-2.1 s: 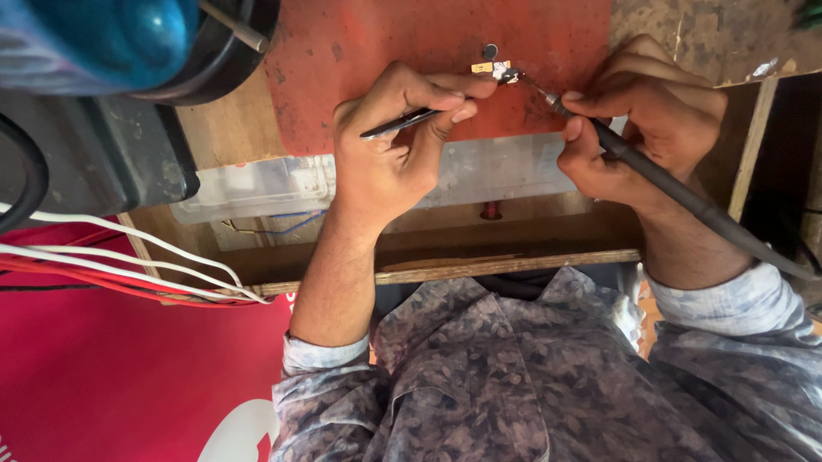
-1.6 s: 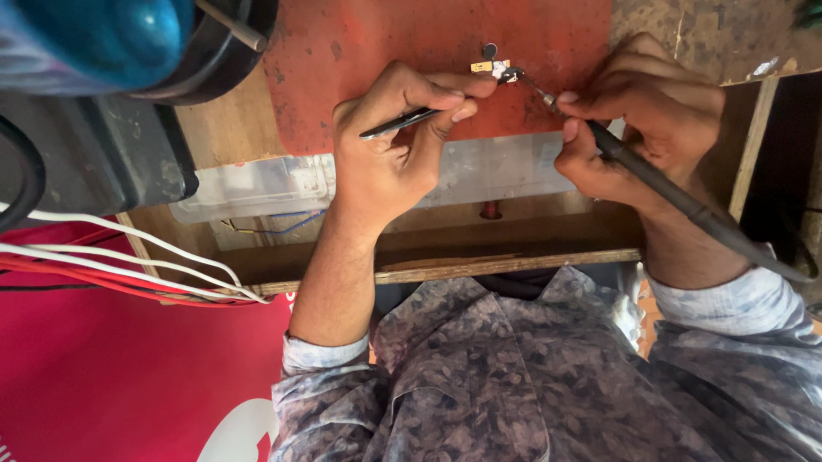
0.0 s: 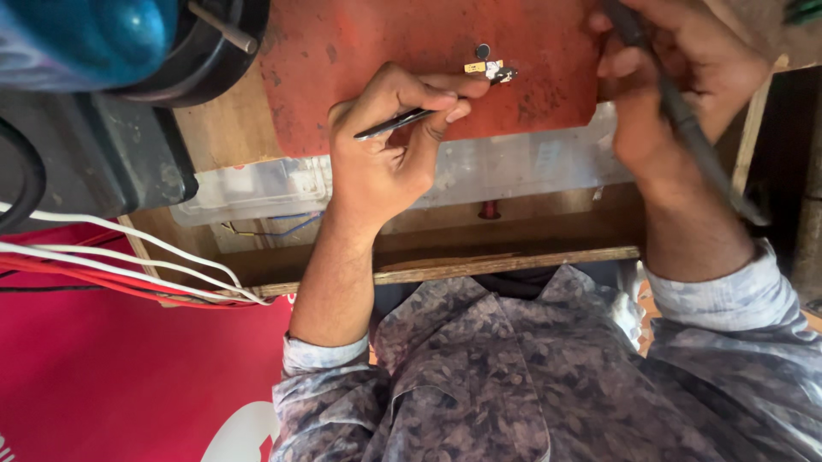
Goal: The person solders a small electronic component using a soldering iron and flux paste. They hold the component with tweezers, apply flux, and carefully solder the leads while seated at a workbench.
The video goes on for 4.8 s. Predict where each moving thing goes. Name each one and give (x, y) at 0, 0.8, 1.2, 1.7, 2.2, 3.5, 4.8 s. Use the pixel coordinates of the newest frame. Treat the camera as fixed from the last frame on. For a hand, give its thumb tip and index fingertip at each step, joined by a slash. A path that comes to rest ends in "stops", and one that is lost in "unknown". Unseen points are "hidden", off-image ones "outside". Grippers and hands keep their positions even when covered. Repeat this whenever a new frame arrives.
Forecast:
black soldering iron: (670, 96) (669, 85) (673, 84) (674, 88) (656, 139) (652, 145) (652, 152)
right hand: (624, 50)/(630, 15) (621, 5)/outside (629, 8)/(605, 6) (634, 36)/(622, 5) (575, 109)/(591, 85) (567, 106)/(587, 93) (572, 114)/(589, 100)

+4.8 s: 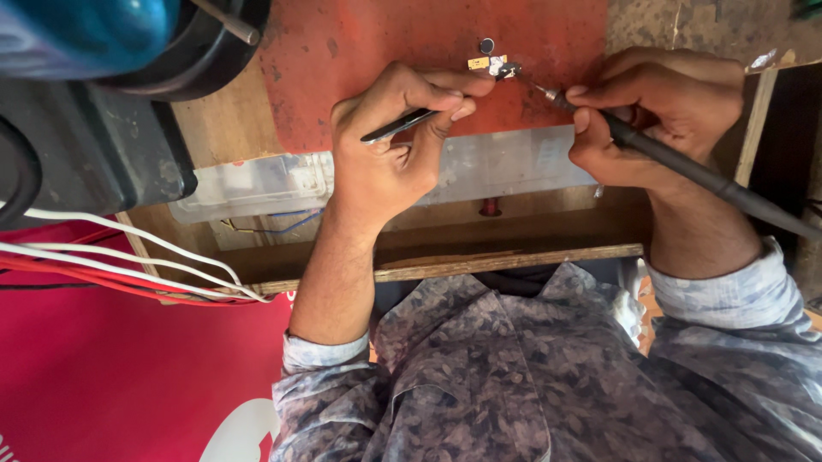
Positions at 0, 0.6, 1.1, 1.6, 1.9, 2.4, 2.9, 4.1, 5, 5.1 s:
black soldering iron: (655, 150) (623, 111) (580, 120) (582, 124) (656, 116) (666, 134) (654, 140) stops
metal tweezers: (419, 115) (385, 103) (388, 93) (383, 90) (410, 101) (409, 99) (409, 107) stops
small circuit board component: (495, 64) (495, 64) (494, 66) (510, 47) (511, 51) (503, 52) stops
left hand: (453, 97)/(451, 101) (437, 90)/(415, 90) (424, 86)/(399, 86) (418, 82)/(394, 86) (446, 95)/(425, 95) (443, 94)/(425, 96) (446, 95)/(432, 95) (449, 93)/(436, 97) stops
right hand: (574, 110)/(592, 96) (565, 72)/(573, 45) (536, 86)/(535, 56) (523, 82)/(536, 58) (574, 72)/(571, 51) (589, 91)/(584, 71) (578, 99)/(588, 92) (563, 102)/(579, 89) stops

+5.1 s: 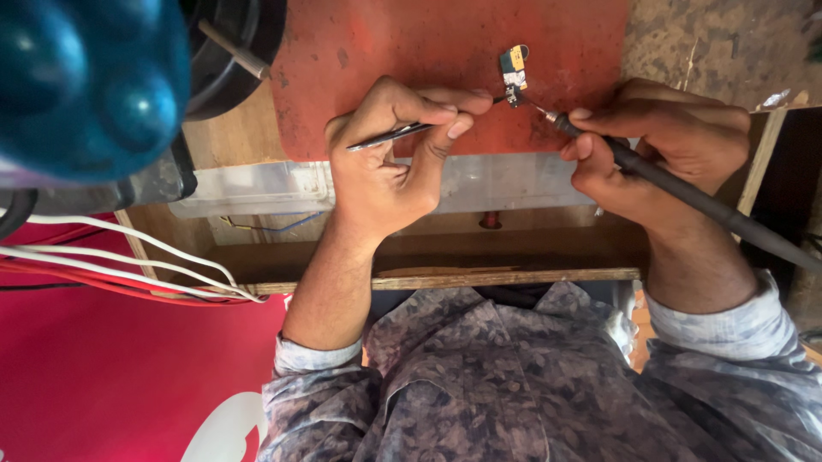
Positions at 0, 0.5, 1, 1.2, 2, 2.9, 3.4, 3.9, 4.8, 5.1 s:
black soldering iron: (655, 175) (656, 173) (656, 176) (655, 175) (656, 175) (654, 175) (702, 165) (817, 71) (782, 106) (736, 104)
flux paste syringe: hidden hidden hidden hidden hidden hidden hidden hidden (663, 35) (654, 55)
right hand: (572, 132)/(586, 118) (573, 129)/(586, 115) (570, 125)/(587, 115) (570, 129)/(584, 116) (573, 128)/(588, 116) (568, 128)/(582, 114) (652, 96)/(656, 60) (781, 11)/outside (703, 61)/(740, 32) (698, 60)/(724, 48)

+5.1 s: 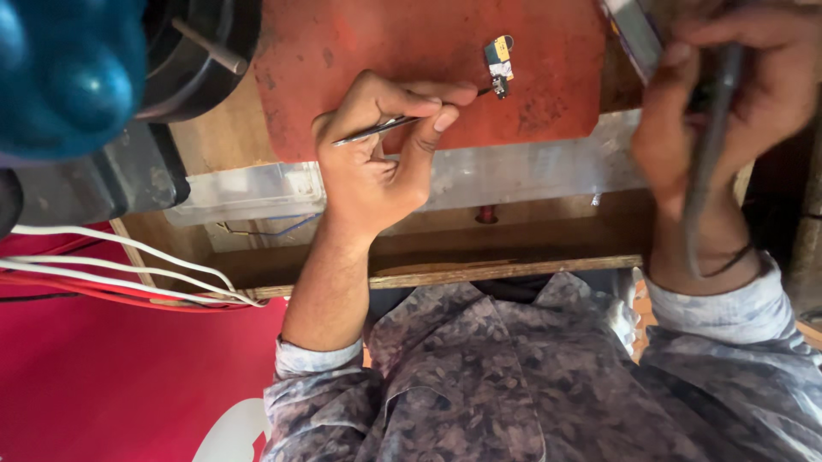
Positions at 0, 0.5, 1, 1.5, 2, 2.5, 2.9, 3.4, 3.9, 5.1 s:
black soldering iron: (723, 83) (785, 73) (769, 95) (765, 99) (766, 99) (766, 100) (799, 68) (774, 88) (656, 149) (650, 155)
flux paste syringe: (638, 38) (627, 108) (617, 112) (614, 113) (615, 113) (615, 115) (680, 80) (740, 11) (737, 23) (737, 23)
right hand: (683, 41)/(708, 28) (724, 101)/(746, 78) (713, 87)/(728, 69) (710, 77)/(723, 71) (712, 78)/(723, 73) (711, 79)/(728, 76) (730, 87)/(748, 63) (721, 53)/(754, 19) (588, 126)/(605, 102) (581, 136)/(599, 108)

